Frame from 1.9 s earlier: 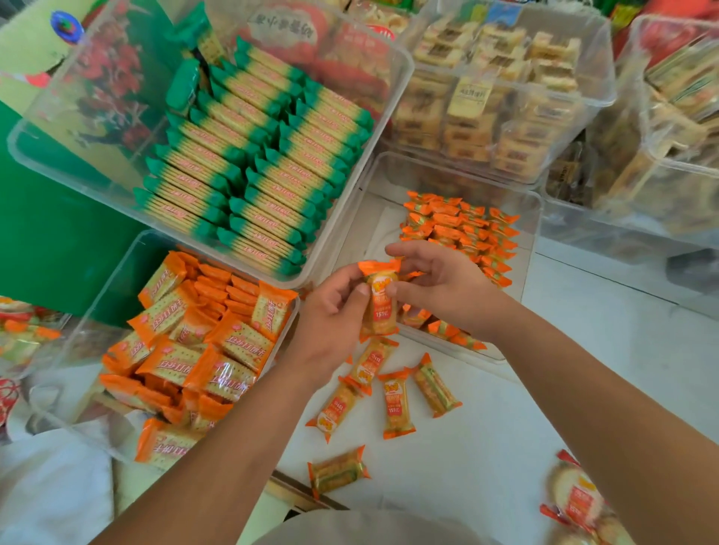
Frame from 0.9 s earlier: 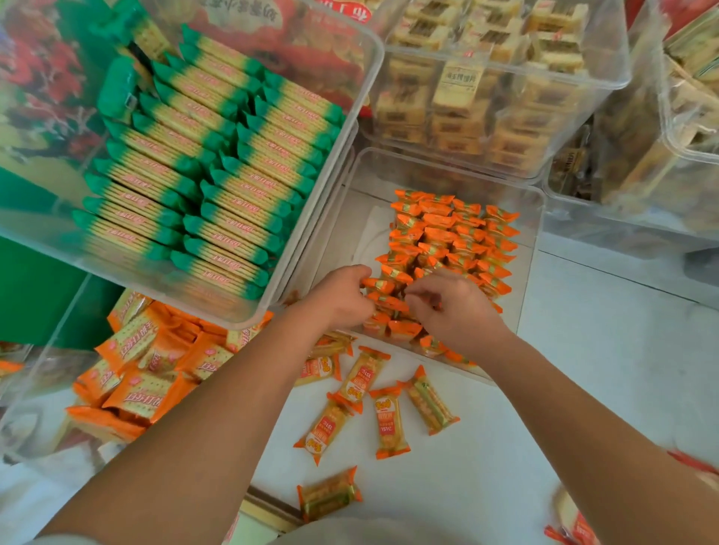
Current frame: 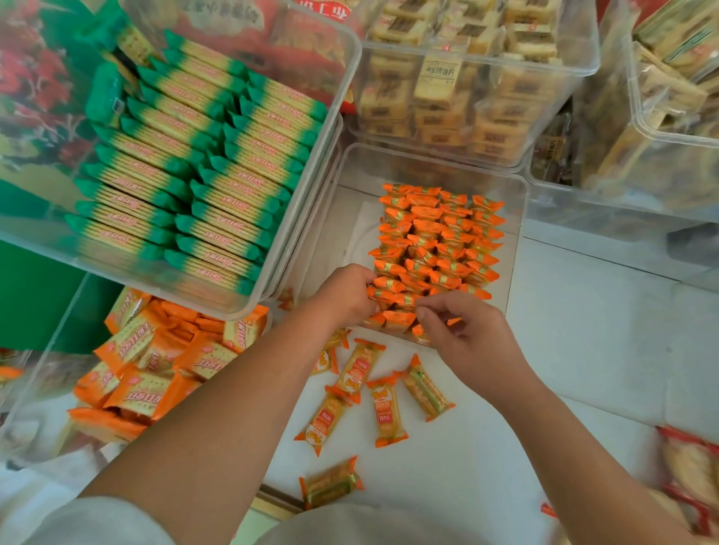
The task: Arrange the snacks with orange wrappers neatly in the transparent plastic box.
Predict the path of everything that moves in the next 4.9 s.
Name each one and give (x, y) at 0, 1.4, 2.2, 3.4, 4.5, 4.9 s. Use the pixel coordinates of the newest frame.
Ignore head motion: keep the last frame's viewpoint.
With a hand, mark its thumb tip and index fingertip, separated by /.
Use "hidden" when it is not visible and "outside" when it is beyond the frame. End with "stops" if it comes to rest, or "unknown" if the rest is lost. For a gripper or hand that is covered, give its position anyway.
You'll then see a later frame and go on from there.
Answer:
bunch of orange-wrapped snacks: (426, 388) (417, 375) (455, 401) outside (525, 544) (477, 486)
orange-wrapped snack: (386, 410) (386, 410) (386, 410) hidden (424, 443) (438, 486)
left hand: (375, 312)/(380, 304) (356, 375)/(320, 326) (392, 374)/(392, 348) outside/(408, 534) (434, 482)/(420, 459) (436, 537)/(423, 482)
right hand: (424, 314)/(416, 312) (387, 401)/(397, 368) (455, 417)/(465, 411) outside outside/(538, 534) (473, 492)/(485, 458)

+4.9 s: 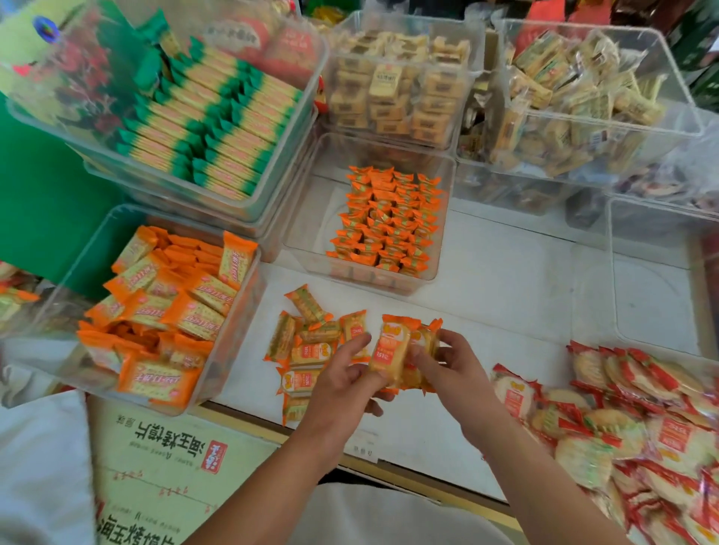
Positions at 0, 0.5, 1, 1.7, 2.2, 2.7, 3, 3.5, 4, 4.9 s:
clear plastic box of small orange snacks: (373, 211) (373, 211) (373, 211) (379, 214) (408, 221) stops
bunch of orange-wrapped snacks: (420, 354) (356, 266) (369, 213) (447, 236) (401, 171) (362, 181) (367, 187) (370, 188) (368, 196) (368, 196)
bunch of orange-wrapped snacks: (354, 329) (354, 329) (354, 329) (354, 329) (354, 329) (354, 329) (354, 329) (354, 329) (354, 329) (375, 347)
left hand: (387, 370)/(378, 337) (348, 259)/(364, 255) (371, 214)/(357, 186) (416, 270)/(411, 280) (369, 221)/(369, 212) (348, 198)/(346, 183) (345, 202)/(346, 188) (329, 225)/(335, 214) (310, 340)/(313, 332) (322, 353)/(318, 339)
right hand: (414, 344)/(425, 330) (364, 250)/(381, 231) (358, 210)/(363, 197) (442, 229)/(467, 218) (388, 175)/(413, 154) (357, 197)/(366, 167) (362, 199)/(375, 172) (371, 191)/(381, 169) (339, 297)/(342, 295) (374, 358)/(385, 354)

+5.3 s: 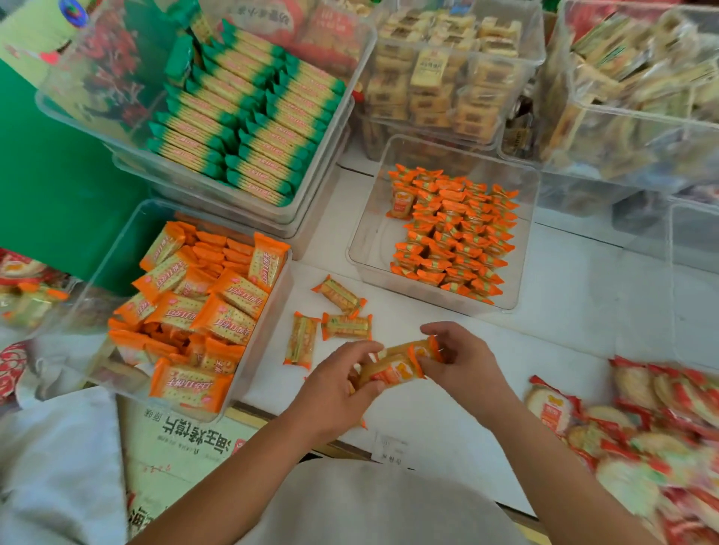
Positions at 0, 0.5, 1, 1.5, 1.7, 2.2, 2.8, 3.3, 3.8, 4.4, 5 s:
bunch of orange-wrapped snacks: (413, 353) (397, 383) (412, 384) (413, 331) (407, 319) (410, 278) (404, 201) (392, 219) (400, 218) (395, 213) (390, 223)
orange-wrapped snack: (338, 385) (338, 385) (332, 387) (372, 343) (381, 328) hidden hidden hidden hidden hidden hidden
left hand: (380, 380)/(382, 350) (337, 385)/(342, 367) (327, 396)/(321, 380) (376, 352)/(380, 317) (390, 322)/(384, 288) (406, 268)/(412, 241) (373, 185)/(374, 176) (363, 211)/(355, 197) (385, 216)/(389, 206) (405, 230)/(413, 223) (371, 244)/(378, 232)
right hand: (421, 360)/(418, 336) (392, 385)/(406, 359) (406, 385)/(426, 350) (401, 335)/(407, 296) (407, 315)/(409, 277) (419, 232)/(401, 232) (399, 199)/(408, 167) (388, 226)/(387, 195) (406, 211)/(412, 199) (405, 196)/(407, 194) (404, 235)/(403, 235)

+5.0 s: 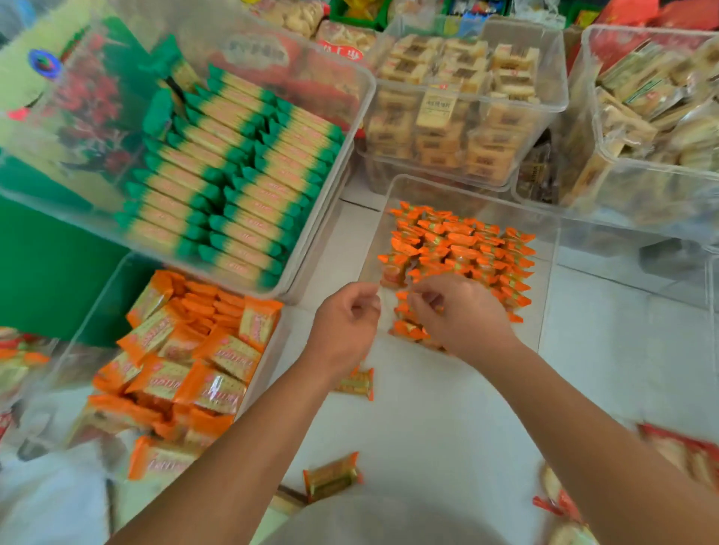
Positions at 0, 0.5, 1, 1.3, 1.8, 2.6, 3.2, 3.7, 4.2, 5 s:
bunch of orange-wrapped snacks: (333, 476) (338, 473) (350, 443) (374, 439) (401, 440) (390, 457) (420, 413) (435, 389) (431, 377) (416, 341)
orange-wrapped snack: (294, 397) (294, 397) (294, 397) (296, 392) (308, 410) (382, 461) hidden hidden hidden hidden
orange-wrapped snack: (353, 383) (353, 383) (353, 383) (353, 383) (353, 383) (358, 385) (362, 387) (375, 386) (375, 372) hidden
left hand: (370, 310)/(377, 299) (327, 499)/(327, 463) (323, 458)/(341, 445) (306, 423)/(304, 408) (314, 429)/(306, 423) (378, 478)/(375, 439) (355, 403)/(354, 382) (373, 390)/(372, 370) (386, 378)/(378, 361) (424, 345)/(429, 317)
right hand: (407, 303)/(406, 299) (372, 454)/(373, 451) (354, 461)/(350, 436) (370, 451)/(372, 431) (396, 454)/(403, 435) (406, 470)/(398, 442) (423, 403)/(424, 392) (438, 381)/(442, 370) (433, 367)/(444, 357) (436, 326)/(415, 316)

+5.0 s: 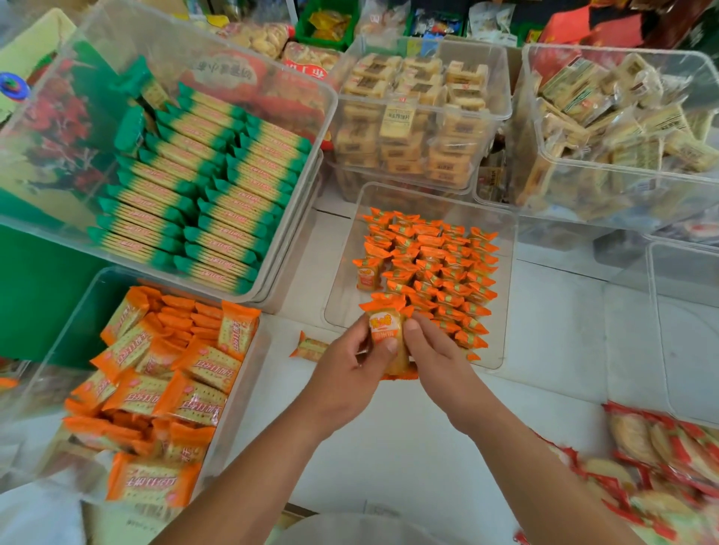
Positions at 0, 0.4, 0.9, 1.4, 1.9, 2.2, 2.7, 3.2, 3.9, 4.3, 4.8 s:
clear plastic box of small orange snacks: (422, 273) (422, 273) (422, 273) (422, 273) (422, 273) (422, 273) (422, 273) (422, 273) (414, 272) (376, 262) (374, 263)
bunch of orange-wrapped snacks: (389, 335) (394, 302) (375, 302) (361, 281) (365, 290) (363, 286) (369, 272) (369, 272) hidden hidden hidden
orange-wrapped snack: (312, 348) (312, 348) (318, 349) (322, 349) (323, 365) (325, 332) (357, 294) (370, 304) hidden hidden hidden
left hand: (395, 337)/(399, 311) (399, 321)/(406, 278) (375, 324)/(364, 277) (322, 374)/(330, 352) (324, 371)/(323, 354) (318, 328)/(318, 310) (347, 304)/(327, 284) (347, 313)/(356, 320) (374, 342)/(380, 330) (357, 331)/(355, 320) (352, 332)/(349, 318)
right hand: (406, 319)/(386, 311) (388, 294)/(409, 263) (373, 319)/(385, 257) (351, 297)/(362, 252) (355, 307)/(367, 266) (354, 291)/(362, 264) (369, 297)/(381, 288) (413, 309)/(413, 301) (479, 344)/(500, 310) (439, 330)/(456, 298) (408, 334)/(405, 325)

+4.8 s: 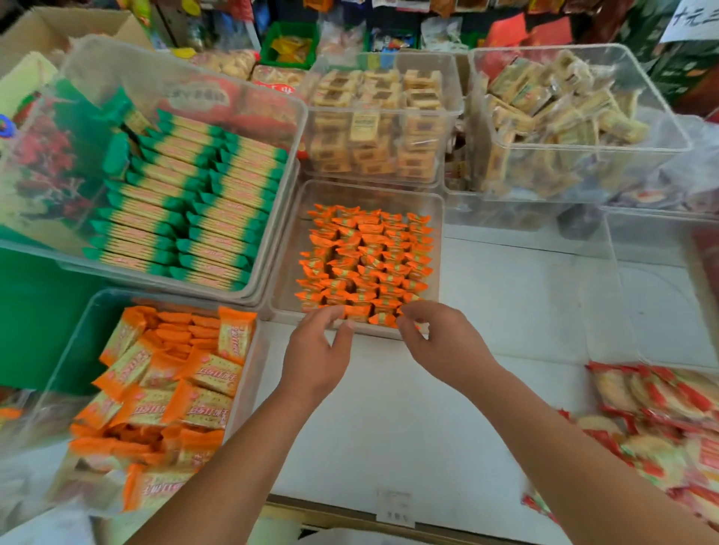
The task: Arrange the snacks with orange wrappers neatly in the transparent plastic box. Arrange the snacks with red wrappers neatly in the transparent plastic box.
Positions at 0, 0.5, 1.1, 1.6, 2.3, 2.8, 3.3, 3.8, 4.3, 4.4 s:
bunch of red-wrapped round rice crackers: hidden hidden hidden (687, 411) outside outside outside outside outside outside
left hand: (346, 320)/(342, 308) (312, 307)/(311, 293) (369, 340)/(374, 329) (566, 476)/(575, 468) (695, 403)/(659, 389) (705, 412)/(685, 405) outside outside outside outside
right hand: (397, 314)/(394, 307) (315, 289)/(309, 273) (405, 303)/(400, 304) (632, 479)/(620, 473) outside outside outside outside outside outside

